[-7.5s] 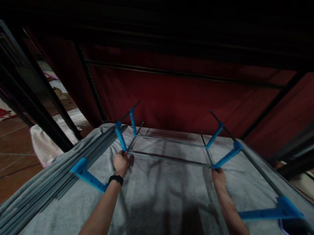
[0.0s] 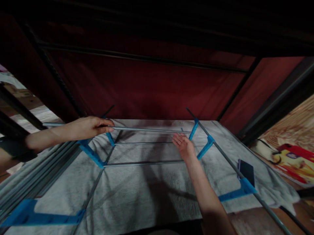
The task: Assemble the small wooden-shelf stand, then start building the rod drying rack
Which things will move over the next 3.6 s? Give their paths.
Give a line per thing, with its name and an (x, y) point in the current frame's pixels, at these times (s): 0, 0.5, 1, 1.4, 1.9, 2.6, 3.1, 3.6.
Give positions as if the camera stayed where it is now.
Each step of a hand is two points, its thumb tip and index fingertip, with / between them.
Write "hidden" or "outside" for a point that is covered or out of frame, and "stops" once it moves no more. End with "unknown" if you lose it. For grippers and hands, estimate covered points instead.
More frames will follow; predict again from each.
grey metal rod: hidden (134, 130) (137, 129) (138, 130) (139, 128) (140, 127) (149, 125) (144, 127)
right hand: (181, 137)/(181, 135) (183, 124)/(182, 124) (196, 130)/(200, 126) (195, 126)/(195, 123) (195, 126)/(197, 123) (194, 127)/(194, 125) (176, 139)/(176, 132) (112, 127)/(107, 124)

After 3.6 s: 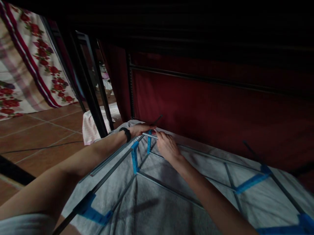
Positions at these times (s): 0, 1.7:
right hand: (160, 139)/(156, 134) (155, 136)/(158, 136)

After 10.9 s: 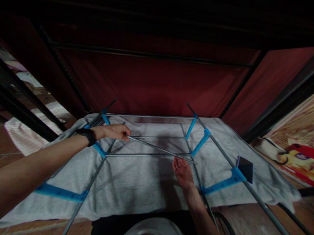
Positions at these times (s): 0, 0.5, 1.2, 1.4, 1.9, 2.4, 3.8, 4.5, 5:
grey metal rod: (155, 147) (161, 154) (152, 150) (153, 148) (139, 141) (145, 136) (144, 136) (148, 136) (147, 137)
left hand: (127, 138)/(127, 136) (134, 149)/(138, 149) (125, 148)/(130, 146) (126, 146)/(132, 144) (125, 143)/(129, 142) (135, 138)/(137, 137) (136, 138)/(139, 137) (137, 137)/(139, 138) (130, 139)/(134, 133)

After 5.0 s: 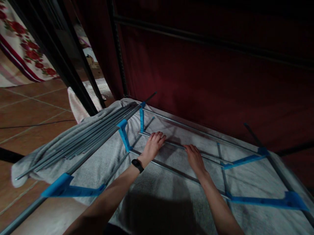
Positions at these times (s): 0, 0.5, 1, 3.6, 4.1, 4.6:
left hand: (159, 143)/(166, 137) (139, 131)/(139, 130) (142, 130)/(141, 131) unknown
right hand: (188, 151)/(183, 147) (188, 151)/(183, 147) (171, 145)/(166, 139) (140, 125)/(144, 128) stops

